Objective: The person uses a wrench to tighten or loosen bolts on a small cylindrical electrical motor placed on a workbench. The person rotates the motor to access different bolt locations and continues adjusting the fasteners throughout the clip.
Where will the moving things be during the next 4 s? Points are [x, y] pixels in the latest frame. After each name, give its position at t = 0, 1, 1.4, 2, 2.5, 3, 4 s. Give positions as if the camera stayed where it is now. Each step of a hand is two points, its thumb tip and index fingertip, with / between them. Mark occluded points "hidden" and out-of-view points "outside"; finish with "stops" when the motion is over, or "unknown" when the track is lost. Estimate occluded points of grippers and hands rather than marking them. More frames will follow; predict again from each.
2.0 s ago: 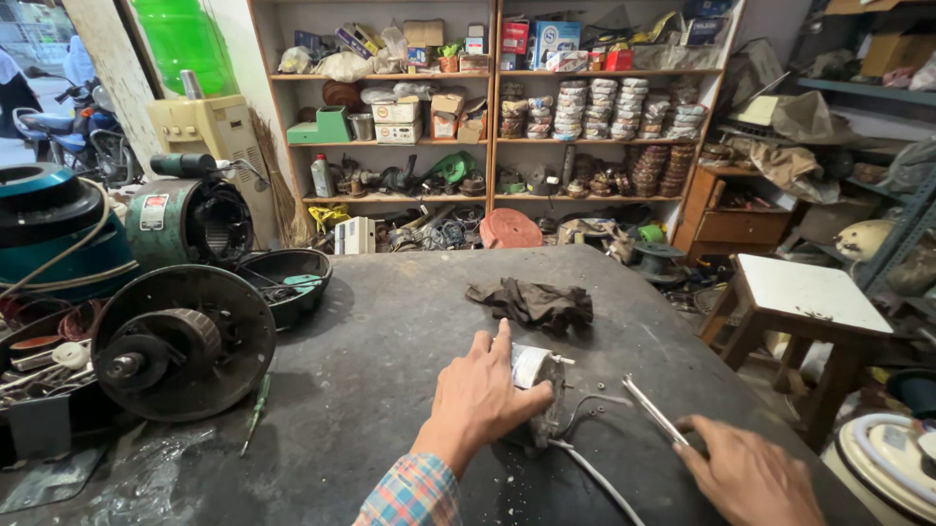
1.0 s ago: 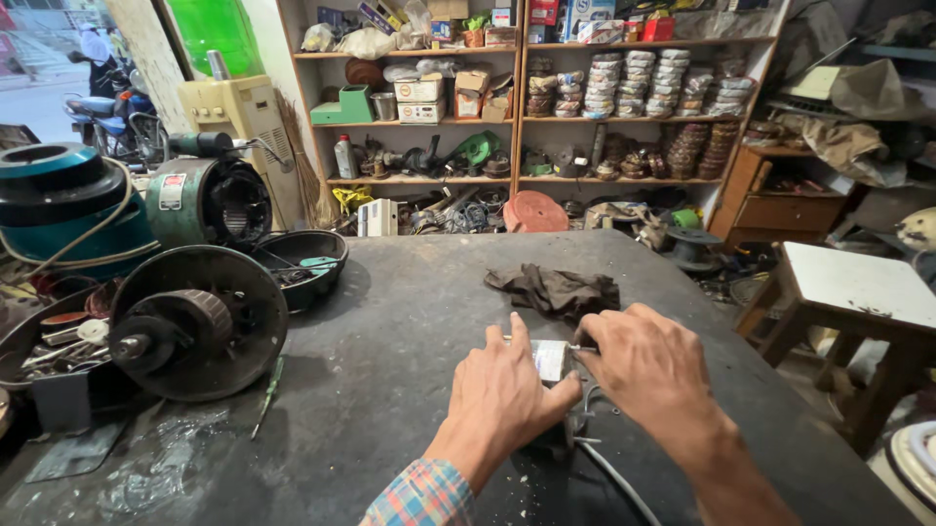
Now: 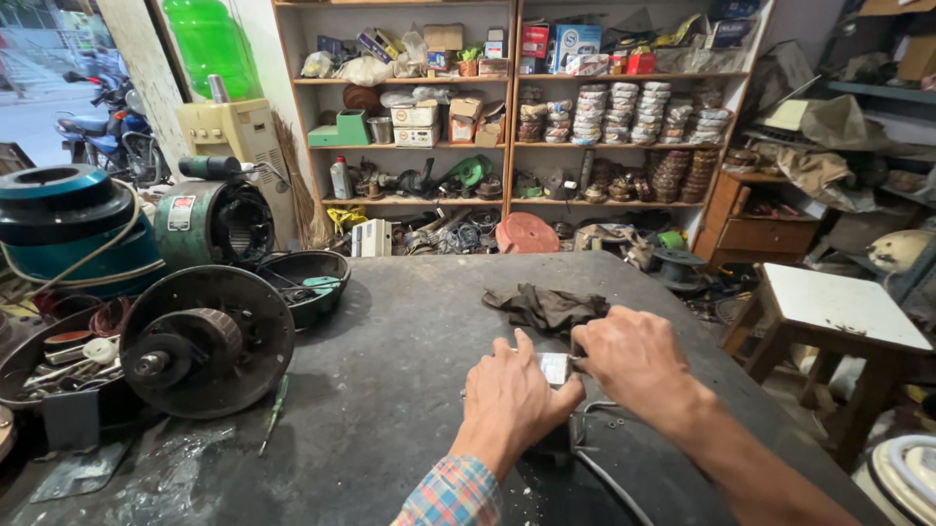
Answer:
right hand: [583, 361]/[583, 343] [580, 359]/[588, 351] [584, 362]/[588, 353] [583, 360]/[585, 343] [585, 359]/[589, 350] [578, 362]/[583, 350] [578, 360]/[590, 360]

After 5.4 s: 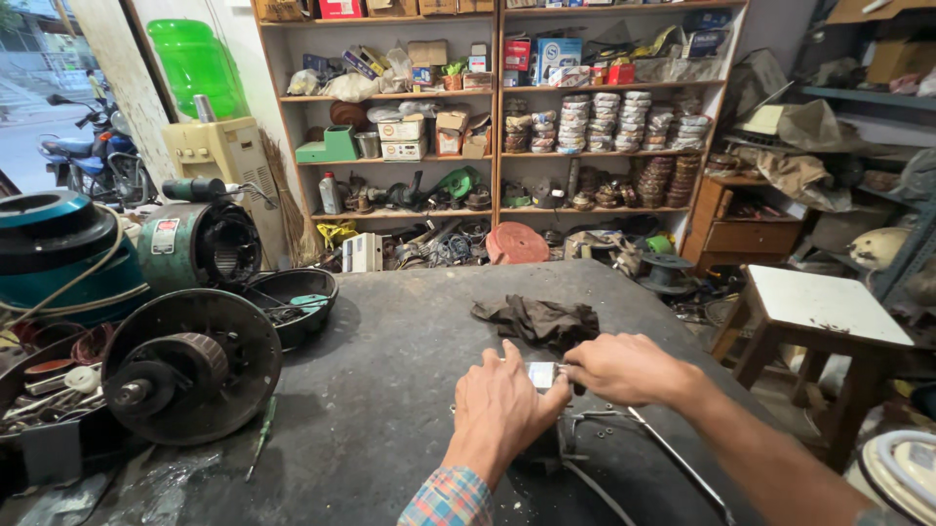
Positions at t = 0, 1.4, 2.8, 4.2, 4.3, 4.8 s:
small cylindrical electric motor: [538, 411] [540, 412] [535, 437] [535, 448] [535, 447] [535, 441]
long silver ring wrench: [680, 462] [680, 462] [682, 414] hidden hidden [607, 419]
left hand: [567, 380]/[500, 346] [568, 383]/[502, 346] [540, 470]/[512, 365] [515, 478]/[531, 375] [517, 477]/[532, 374] [523, 471]/[534, 369]
right hand: [568, 373]/[572, 368] [568, 366]/[575, 365] [685, 421]/[673, 404] [591, 453]/[551, 425] [594, 451]/[553, 425] [624, 421]/[610, 408]

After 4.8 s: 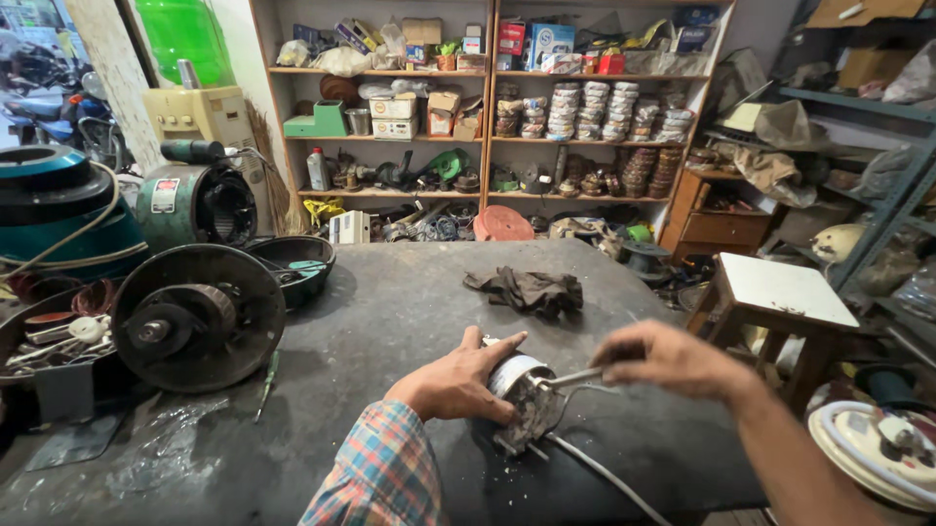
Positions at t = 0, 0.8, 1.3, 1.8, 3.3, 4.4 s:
small cylindrical electric motor: [521, 397] [519, 397] [501, 384] stops
long silver ring wrench: [588, 374] [506, 444] [564, 383] [519, 273] [530, 406] [550, 390]
left hand: [510, 422]/[521, 334] [510, 420]/[517, 335] [490, 382]/[491, 321] [489, 378]/[485, 320] [498, 356]/[489, 321] [494, 358]/[488, 323]
right hand: [602, 380]/[589, 370] [472, 522]/[457, 517] [621, 434]/[625, 418] [530, 210]/[523, 199] [547, 494]/[542, 496] [598, 470]/[582, 456]

